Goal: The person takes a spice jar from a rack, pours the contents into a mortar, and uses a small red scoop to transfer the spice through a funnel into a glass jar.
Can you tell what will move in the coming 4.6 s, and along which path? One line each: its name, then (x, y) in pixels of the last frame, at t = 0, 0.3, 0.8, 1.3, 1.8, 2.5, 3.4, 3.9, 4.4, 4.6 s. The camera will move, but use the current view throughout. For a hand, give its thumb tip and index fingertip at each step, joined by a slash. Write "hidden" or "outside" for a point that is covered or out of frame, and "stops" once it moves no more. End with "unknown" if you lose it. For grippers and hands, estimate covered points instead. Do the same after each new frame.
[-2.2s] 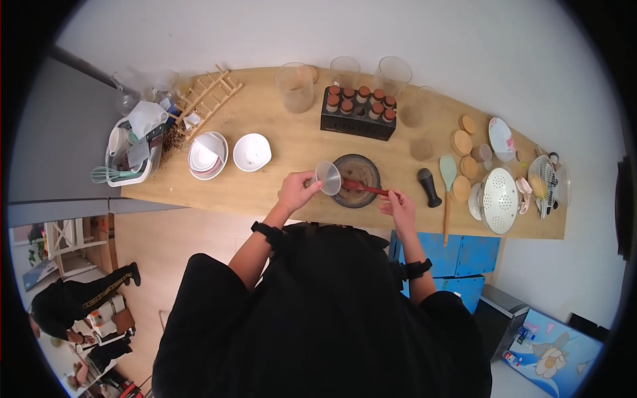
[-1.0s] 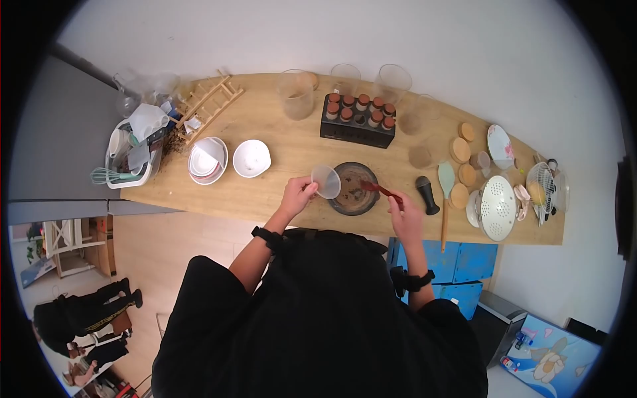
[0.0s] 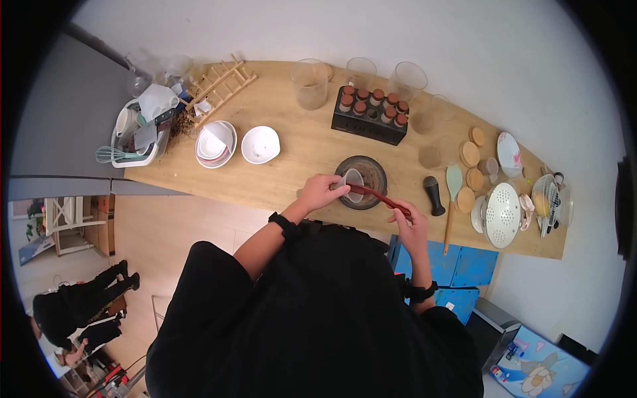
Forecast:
translucent plastic funnel: (351, 185) (348, 185) (337, 174) (336, 173) (345, 182) (333, 170) (354, 178) (325, 154) (326, 153) (334, 175)
red long-handled scoop: (379, 196) (383, 196) (375, 192) (375, 193) (377, 195) (397, 184) (383, 189) (400, 186) (391, 195) (383, 198)
left hand: (348, 189)/(341, 189) (344, 187)/(338, 188) (330, 176)/(329, 180) (329, 175)/(327, 180) (336, 186)/(339, 181) (312, 167)/(336, 173) (340, 177)/(348, 174) (305, 137)/(327, 175) (310, 137)/(331, 172) (322, 161)/(326, 182)
right hand: (396, 210)/(393, 200) (407, 208)/(405, 200) (383, 203)/(384, 195) (401, 199)/(394, 198) (394, 213)/(392, 202) (427, 209)/(425, 198) (411, 212)/(413, 198) (422, 204)/(421, 196) (403, 205)/(404, 199) (396, 197)/(396, 196)

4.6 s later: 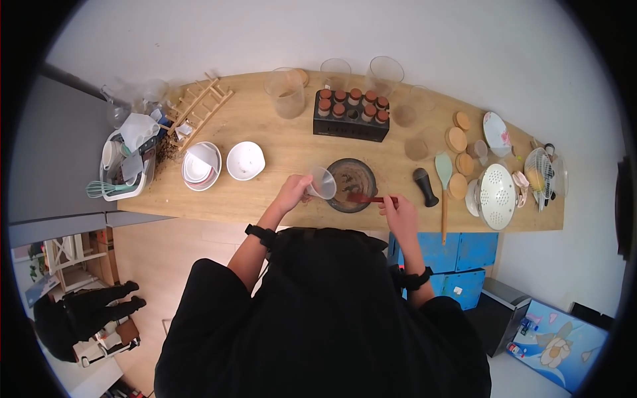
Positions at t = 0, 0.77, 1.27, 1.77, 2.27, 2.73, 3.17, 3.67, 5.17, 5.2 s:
red long-handled scoop: (372, 199) (373, 193) (379, 188) (365, 192) (374, 194) (382, 184) (364, 198) (363, 196) (365, 193) (368, 193)
left hand: (307, 172)/(313, 191) (320, 185)/(320, 190) (320, 185)/(323, 193) (306, 180)/(315, 192) (313, 183)/(315, 190) (306, 179)/(322, 189) stops
right hand: (385, 197)/(386, 196) (399, 200)/(394, 195) (397, 206)/(395, 198) (385, 195)/(381, 193) (399, 202)/(392, 197) (404, 206)/(403, 195) (371, 211)/(371, 201) (387, 199)/(382, 197) (391, 194)/(385, 193) (393, 195)/(387, 194)

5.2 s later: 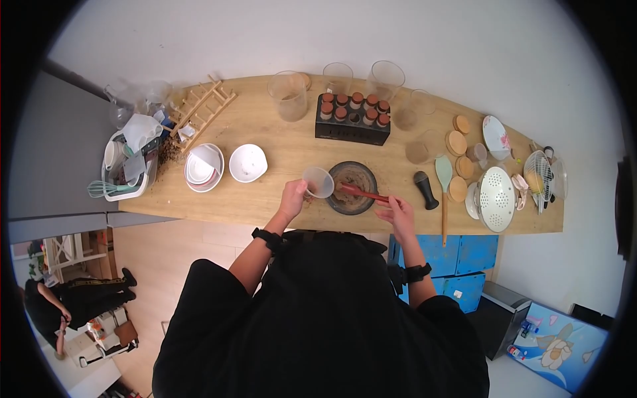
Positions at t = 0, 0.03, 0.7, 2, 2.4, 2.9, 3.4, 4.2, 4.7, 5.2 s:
red long-handled scoop: (366, 195) (370, 195) (380, 188) (368, 191) (364, 196) (372, 194) (386, 186) (371, 194) (383, 183) (372, 188)
right hand: (392, 196)/(387, 196) (394, 197)/(388, 196) (402, 209)/(400, 199) (370, 202)/(371, 194) (388, 197)/(382, 197) (403, 200)/(394, 198) (407, 206)/(406, 198) (399, 196)/(391, 197) (401, 198)/(400, 190) (380, 197)/(382, 189)

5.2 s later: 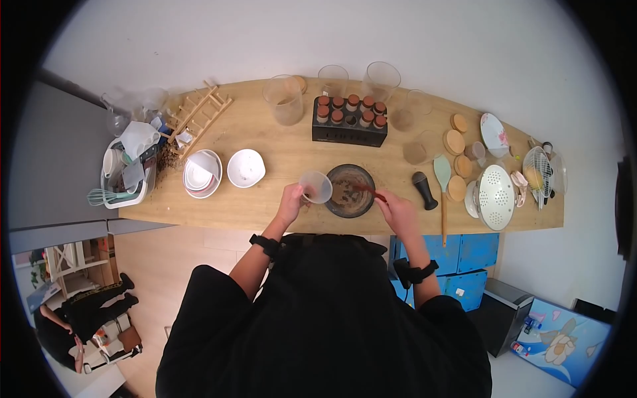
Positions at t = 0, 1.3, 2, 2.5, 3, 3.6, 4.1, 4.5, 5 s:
left hand: (300, 185)/(313, 193) (299, 184)/(313, 195) (299, 185)/(313, 196) (297, 184)/(311, 194) (306, 188)/(314, 196) (299, 184)/(312, 193) (296, 185)/(310, 195) (297, 185)/(311, 197) (312, 189)/(318, 198)
right hand: (378, 200)/(380, 192) (376, 186)/(380, 184) (379, 193)/(380, 195) (385, 194)/(381, 194) (400, 200)/(394, 198) (393, 200)/(392, 199) (386, 195)/(382, 197) (384, 195)/(381, 194) (398, 202)/(392, 198)

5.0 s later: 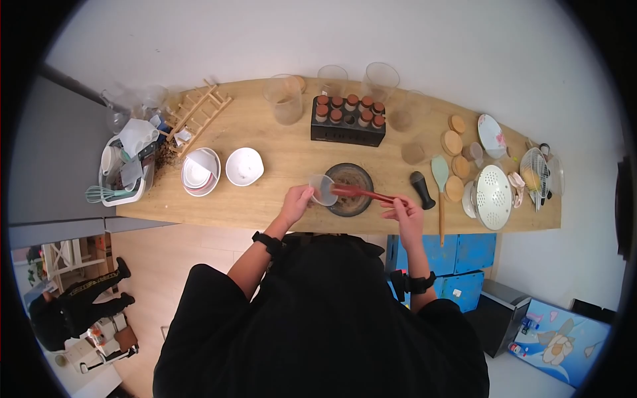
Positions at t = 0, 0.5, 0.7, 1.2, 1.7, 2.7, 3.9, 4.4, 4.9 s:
translucent plastic funnel: (322, 190) (315, 187) (309, 189) (312, 191) (315, 191) (303, 191) (311, 182) (311, 183) (322, 187)
red long-handled scoop: (369, 195) (373, 197) (363, 198) (367, 199) (367, 190) (359, 198) (356, 200) (361, 198) (365, 193)
left hand: (311, 187)/(317, 197) (298, 184)/(312, 194) (291, 186)/(307, 196) (300, 189)/(308, 199) (301, 187)/(311, 197) (288, 188)/(301, 198) (293, 176)/(311, 189) (293, 176)/(311, 191) (308, 183)/(316, 195)
right hand: (397, 200)/(391, 196) (390, 198)/(388, 195) (382, 195)/(380, 196) (393, 201)/(385, 201) (383, 203)/(384, 195) (382, 200)/(377, 200) (366, 210)/(367, 202) (383, 199)/(378, 198) (390, 204)/(387, 198)

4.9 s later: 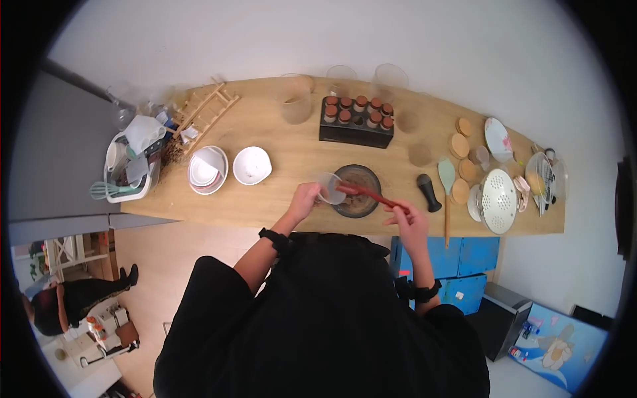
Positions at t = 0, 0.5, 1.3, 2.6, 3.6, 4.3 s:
translucent plastic funnel: (330, 188) (328, 180) (312, 177) (313, 190) (331, 188) (314, 187)
red long-handled scoop: (373, 195) (387, 185) (369, 196) (373, 194) (379, 191) (370, 195)
slim glass spice jar: (311, 205) (315, 204) (306, 211) (295, 217) (315, 202) (299, 211)
left hand: (317, 184)/(324, 196) (303, 167)/(330, 188) (292, 163)/(319, 189) (294, 177)/(314, 201) (317, 178)/(327, 196) (297, 176)/(315, 196)
right hand: (398, 207)/(395, 201) (420, 200)/(414, 194) (376, 205)/(378, 196) (391, 192)/(390, 191) (400, 206)/(397, 197) (374, 207)/(375, 197)

